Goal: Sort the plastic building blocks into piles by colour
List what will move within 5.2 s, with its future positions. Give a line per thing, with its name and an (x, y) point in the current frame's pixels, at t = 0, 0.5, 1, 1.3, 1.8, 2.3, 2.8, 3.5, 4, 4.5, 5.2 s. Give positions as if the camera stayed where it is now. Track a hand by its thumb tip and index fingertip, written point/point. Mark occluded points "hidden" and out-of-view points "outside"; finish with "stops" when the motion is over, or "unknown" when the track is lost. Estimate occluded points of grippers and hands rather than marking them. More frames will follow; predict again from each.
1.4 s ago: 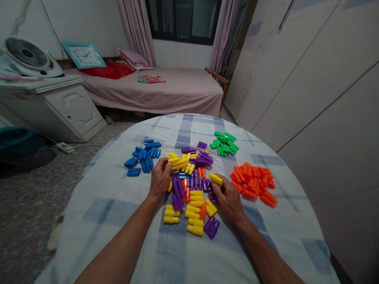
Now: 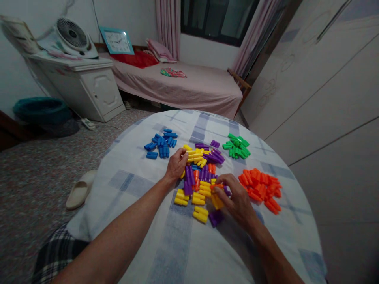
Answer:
orange building block: (217, 187) (214, 180) (211, 174) (265, 179) hidden hidden hidden hidden hidden hidden hidden
bunch of orange blocks: (196, 180) (196, 179) (208, 173) (259, 182) hidden hidden hidden hidden hidden hidden hidden
orange building block: (211, 169) (211, 169) (211, 169) (211, 169) (211, 169) (211, 167) (233, 169) (270, 173) hidden hidden hidden
bunch of purple blocks: (215, 157) (215, 157) (215, 157) (215, 157) (215, 157) (215, 157) (209, 156) (208, 164) stops
left hand: (188, 153)/(190, 154) (189, 153)/(190, 155) (189, 154)/(190, 156) (189, 154)/(190, 155) (185, 151)/(186, 148) (186, 156)/(189, 151) (188, 154)/(192, 155) (184, 150)/(190, 154) (183, 150)/(189, 154) (192, 157)/(192, 155) (195, 173)/(199, 164)
right hand: (216, 187)/(214, 186) (195, 180)/(192, 173) (216, 173)/(214, 166) (261, 176)/(261, 168) (249, 171)/(246, 166) (208, 166)/(209, 164) (219, 161)/(213, 148) (269, 171)/(262, 163) (266, 171)/(261, 169) (202, 175)/(197, 171) (223, 179)/(219, 175)

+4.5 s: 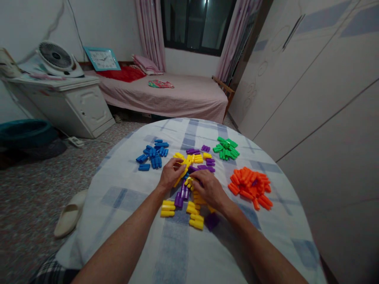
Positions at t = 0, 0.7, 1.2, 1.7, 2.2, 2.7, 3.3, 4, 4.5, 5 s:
blue building block: (188, 176) (188, 176) (189, 176) (188, 176) (163, 155) (156, 162) (156, 162) hidden hidden hidden
joined yellow blocks: (168, 209) (168, 209) (168, 209) (168, 209) (168, 209) (168, 209) hidden hidden hidden (181, 186)
bunch of purple blocks: (200, 169) (200, 169) (200, 169) (200, 169) (200, 169) (200, 169) (200, 169) (200, 169) (205, 169) (199, 157)
left hand: (184, 165)/(184, 163) (189, 179)/(192, 170) (188, 181)/(189, 171) (189, 182)/(188, 173) (169, 156)/(164, 153) (171, 193)/(168, 175) (182, 199)/(180, 169) (201, 177)/(205, 165) (204, 176)/(209, 167) (205, 161)/(203, 155)
right hand: (194, 181)/(190, 178) (215, 182)/(211, 179) (213, 181)/(208, 179) stops

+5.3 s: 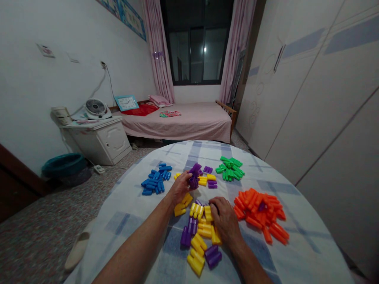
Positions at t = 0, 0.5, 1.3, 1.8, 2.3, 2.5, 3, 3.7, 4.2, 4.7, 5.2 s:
bunch of purple blocks: (194, 176) (193, 173) (198, 170) (198, 174) (197, 157) (201, 159) (198, 159) stops
purple building block: (208, 170) (208, 170) (208, 170) (208, 170) (208, 170) (208, 170) (207, 168) (200, 163) (200, 163) (200, 163) hidden
purple building block: (212, 184) (212, 184) (212, 184) (212, 184) (212, 184) (212, 184) (212, 184) (212, 184) (212, 184) (213, 185) (188, 168)
left hand: (193, 174)/(195, 171) (191, 177)/(195, 172) (196, 175)/(196, 170) (195, 178)/(197, 171) (197, 161)/(195, 156) (202, 163)/(201, 158) (205, 172)/(204, 168) (189, 185)/(190, 179) (209, 180)/(212, 178) (213, 188)/(214, 184) (194, 161)/(191, 165)

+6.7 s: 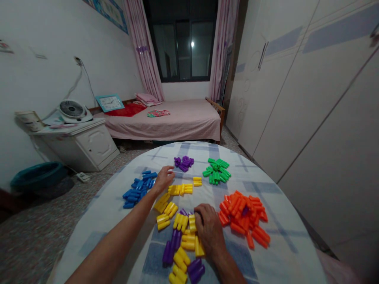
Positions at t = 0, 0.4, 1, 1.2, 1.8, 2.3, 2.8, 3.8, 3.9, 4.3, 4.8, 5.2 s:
yellow building block: (192, 222) (192, 222) (192, 222) (192, 222) (197, 215) hidden hidden hidden hidden hidden hidden hidden
joined purple blocks: hidden hidden hidden hidden hidden (196, 223) (199, 223) (200, 211) (198, 209) (191, 184) (177, 173) (177, 173)
left hand: (174, 173)/(174, 168) (171, 195)/(172, 187) (174, 190)/(177, 188) (169, 192)/(174, 191) (164, 195)/(170, 196) stops
right hand: (199, 215)/(194, 213) (198, 213)/(194, 213) (198, 213)/(194, 213) (197, 214)/(193, 212) (192, 220)/(193, 205) (198, 222)/(197, 211) (202, 238)/(193, 209) (200, 219)/(195, 211) (196, 213)/(193, 209) (189, 175)/(191, 178) (189, 171)/(189, 171) (194, 227)/(184, 213)

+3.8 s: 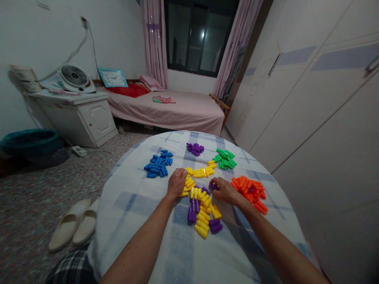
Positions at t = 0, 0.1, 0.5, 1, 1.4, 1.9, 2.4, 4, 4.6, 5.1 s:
joined purple blocks: (214, 186) (214, 184) (208, 164) (195, 154) (195, 154) (195, 154) (195, 154) hidden hidden hidden
purple building block: (205, 190) (205, 190) (205, 190) (205, 190) (206, 190) (209, 181) (217, 195) (203, 161) stops
right hand: (214, 192)/(209, 186) (213, 187)/(209, 184) (206, 157)/(208, 160) (207, 154)/(206, 154) (212, 196)/(202, 186) (211, 186)/(207, 181) (208, 201)/(209, 203) (213, 158)/(212, 156) (251, 188)/(253, 183) (245, 188)/(249, 179)

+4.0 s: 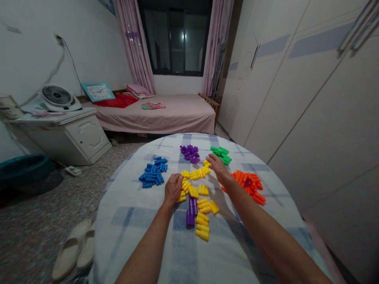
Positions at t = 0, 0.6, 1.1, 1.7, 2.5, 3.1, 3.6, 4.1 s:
purple building block: (248, 182) hidden hidden hidden hidden (199, 183) (199, 178) (207, 182)
left hand: (180, 175)/(184, 178) (180, 176)/(183, 178) (180, 177)/(183, 178) (180, 177)/(183, 178) (177, 175)/(180, 173) (198, 187)/(194, 171) (196, 183)/(196, 171) (194, 180)/(193, 168)
right hand: (206, 157)/(204, 155) (247, 181)/(248, 176) (241, 182)/(243, 173) (242, 183)/(242, 177) (236, 183)/(236, 174) (200, 187)/(197, 182) (198, 181)/(194, 177) (203, 182)/(200, 173)

